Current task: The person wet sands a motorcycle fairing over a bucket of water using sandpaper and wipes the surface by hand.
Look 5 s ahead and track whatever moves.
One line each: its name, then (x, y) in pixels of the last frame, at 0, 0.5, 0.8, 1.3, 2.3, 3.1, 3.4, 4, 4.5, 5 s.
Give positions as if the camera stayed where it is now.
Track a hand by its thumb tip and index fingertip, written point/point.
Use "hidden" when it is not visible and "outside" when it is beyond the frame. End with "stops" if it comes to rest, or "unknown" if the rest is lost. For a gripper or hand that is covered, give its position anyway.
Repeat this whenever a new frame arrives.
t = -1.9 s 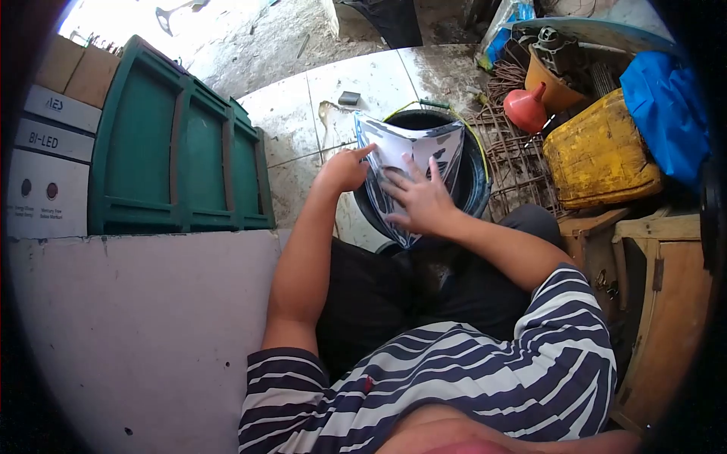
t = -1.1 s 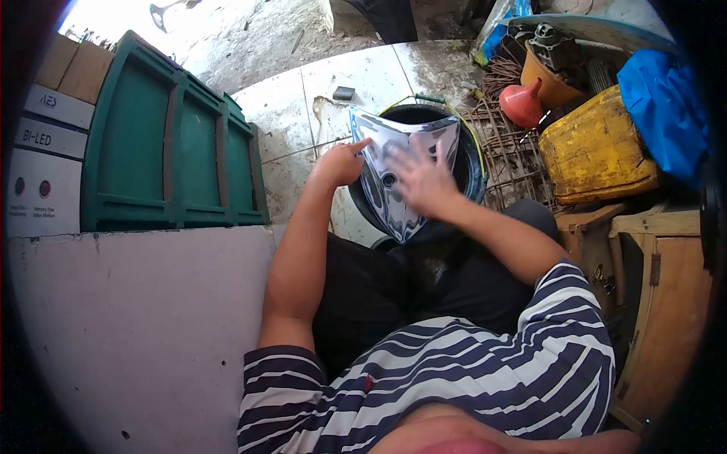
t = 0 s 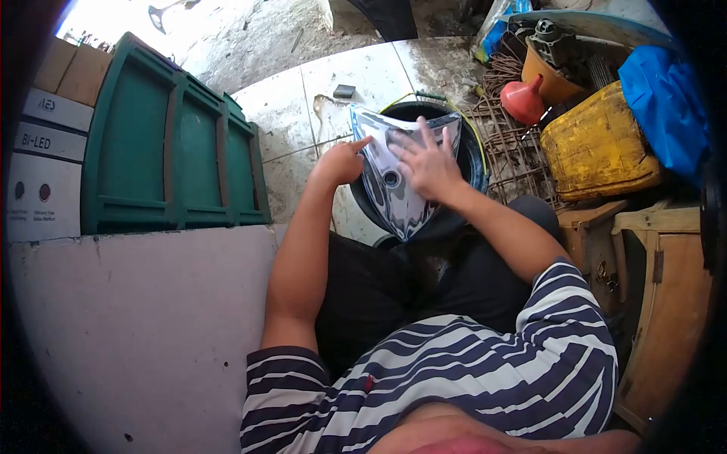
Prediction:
grey sandpaper piece: (399, 137) (382, 161) (384, 154) (384, 161) (392, 147) (381, 151) (377, 151) (371, 147) (374, 143) (376, 133)
right hand: (401, 166)/(392, 143) (398, 184)/(379, 166) (394, 177)/(380, 155) (394, 182)/(381, 164) (387, 188)/(386, 157) (381, 185)/(378, 157) (378, 188)/(375, 159) (371, 179)/(371, 149) (369, 183)/(368, 152) (367, 171)/(370, 140)

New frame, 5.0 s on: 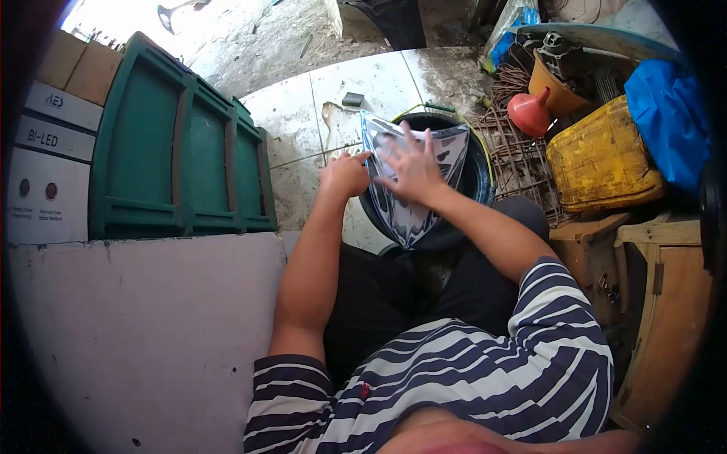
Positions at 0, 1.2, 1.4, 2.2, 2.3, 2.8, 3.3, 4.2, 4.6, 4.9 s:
grey sandpaper piece: (386, 144) (392, 139) (391, 151) (401, 173) (416, 147) (417, 155) (418, 156) (409, 181) (415, 163) (419, 155)
left hand: (363, 171)/(367, 153) (359, 171)/(366, 154) (360, 170)/(366, 153) (370, 165)/(363, 152) (377, 165)/(363, 150) (382, 182)/(367, 150) (381, 184)/(367, 148) (373, 169)/(370, 152) stops
right hand: (376, 181)/(380, 150) (399, 160)/(391, 143) (400, 178)/(391, 162) (404, 197)/(400, 169) (409, 187)/(410, 157) (403, 211)/(411, 166) (402, 202)/(417, 155) (396, 229)/(407, 182) (398, 206)/(416, 161) (400, 199)/(421, 155)

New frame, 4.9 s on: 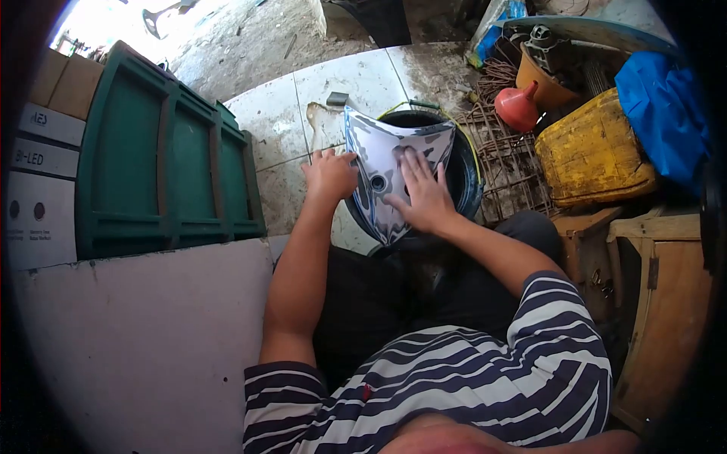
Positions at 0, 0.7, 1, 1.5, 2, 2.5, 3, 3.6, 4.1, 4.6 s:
grey sandpaper piece: (403, 154) (394, 172) (406, 147) (406, 148) (392, 161) (396, 155) (402, 147) (406, 136) (405, 146) (404, 145)
right hand: (385, 200)/(406, 155) (384, 222)/(396, 174) (386, 197)/(405, 153) (390, 198)/(403, 150) (388, 209)/(396, 162) (390, 204)/(397, 157) (388, 195)/(400, 151) (387, 185)/(400, 144) (389, 193)/(399, 151) (392, 191)/(400, 152)

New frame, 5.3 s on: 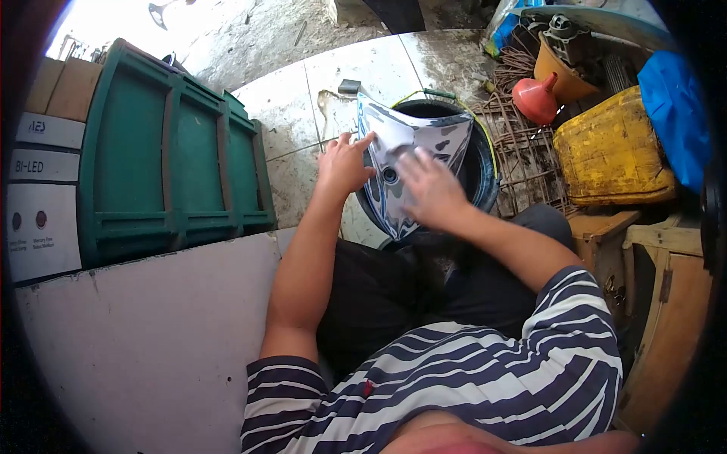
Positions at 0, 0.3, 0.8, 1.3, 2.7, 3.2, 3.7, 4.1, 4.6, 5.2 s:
grey sandpaper piece: (402, 153) (404, 155) (422, 136) (416, 155) (395, 156) (406, 140) (391, 164) (406, 138) (395, 170) (397, 164)
left hand: (371, 174)/(370, 134) (369, 173)/(371, 135) (366, 172)/(369, 138) (366, 170)/(370, 138) (365, 166)/(374, 140) (365, 166)/(375, 141) (368, 164)/(380, 142) (368, 166)/(380, 145) (370, 165)/(380, 146) (371, 160)/(377, 138)
right hand: (403, 205)/(401, 163) (398, 206)/(400, 162) (404, 182)/(412, 142) (399, 195)/(407, 155) (394, 214)/(396, 165) (397, 199)/(405, 152) (393, 213)/(397, 166) (399, 191)/(409, 147) (393, 225)/(394, 178) (393, 218)/(396, 171)

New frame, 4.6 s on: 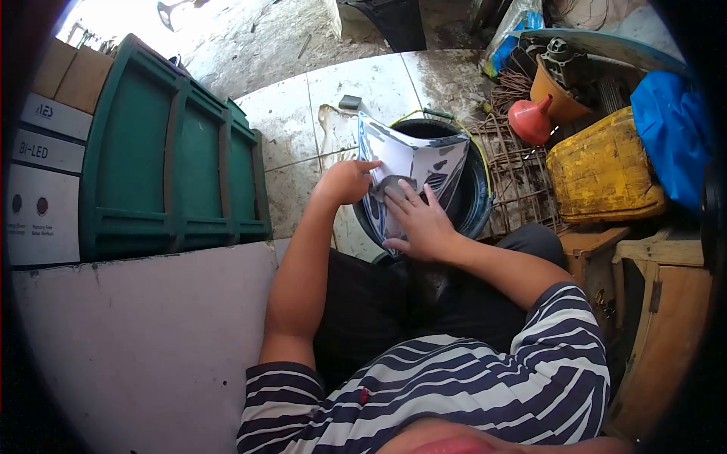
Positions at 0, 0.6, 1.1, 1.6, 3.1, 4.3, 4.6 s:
grey sandpaper piece: (393, 186) (395, 181) (402, 171) (408, 150) (385, 188) (401, 159) (396, 159)
right hand: (389, 240)/(392, 194) (389, 233)/(394, 188) (390, 221)/(398, 177) (398, 199)/(412, 157) (390, 223)/(398, 180) (399, 198)/(415, 155) (398, 199)/(413, 157)

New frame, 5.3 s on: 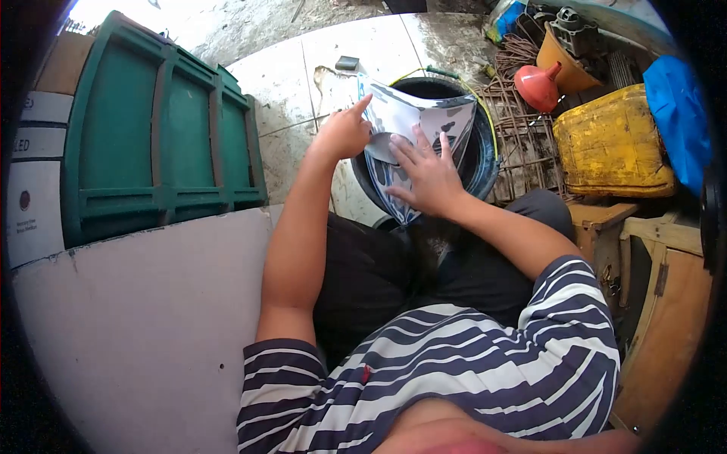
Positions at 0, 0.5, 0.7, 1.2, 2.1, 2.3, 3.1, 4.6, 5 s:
grey sandpaper piece: (385, 146) (385, 141) (395, 120) (393, 122) (392, 123) (389, 128) (385, 136) (416, 118) (389, 123)
left hand: (368, 123)/(368, 95) (365, 128)/(370, 109) (367, 128)/(373, 113) (367, 130)/(373, 112) (370, 132)/(375, 109) (370, 132)/(373, 109) stops
right hand: (391, 189)/(394, 144) (393, 181)/(397, 138) (399, 159)/(410, 115) (395, 164)/(403, 123) (395, 168)/(401, 126) (395, 166)/(401, 126) (395, 172)/(399, 132) (399, 156)/(405, 119) (398, 166)/(399, 132)

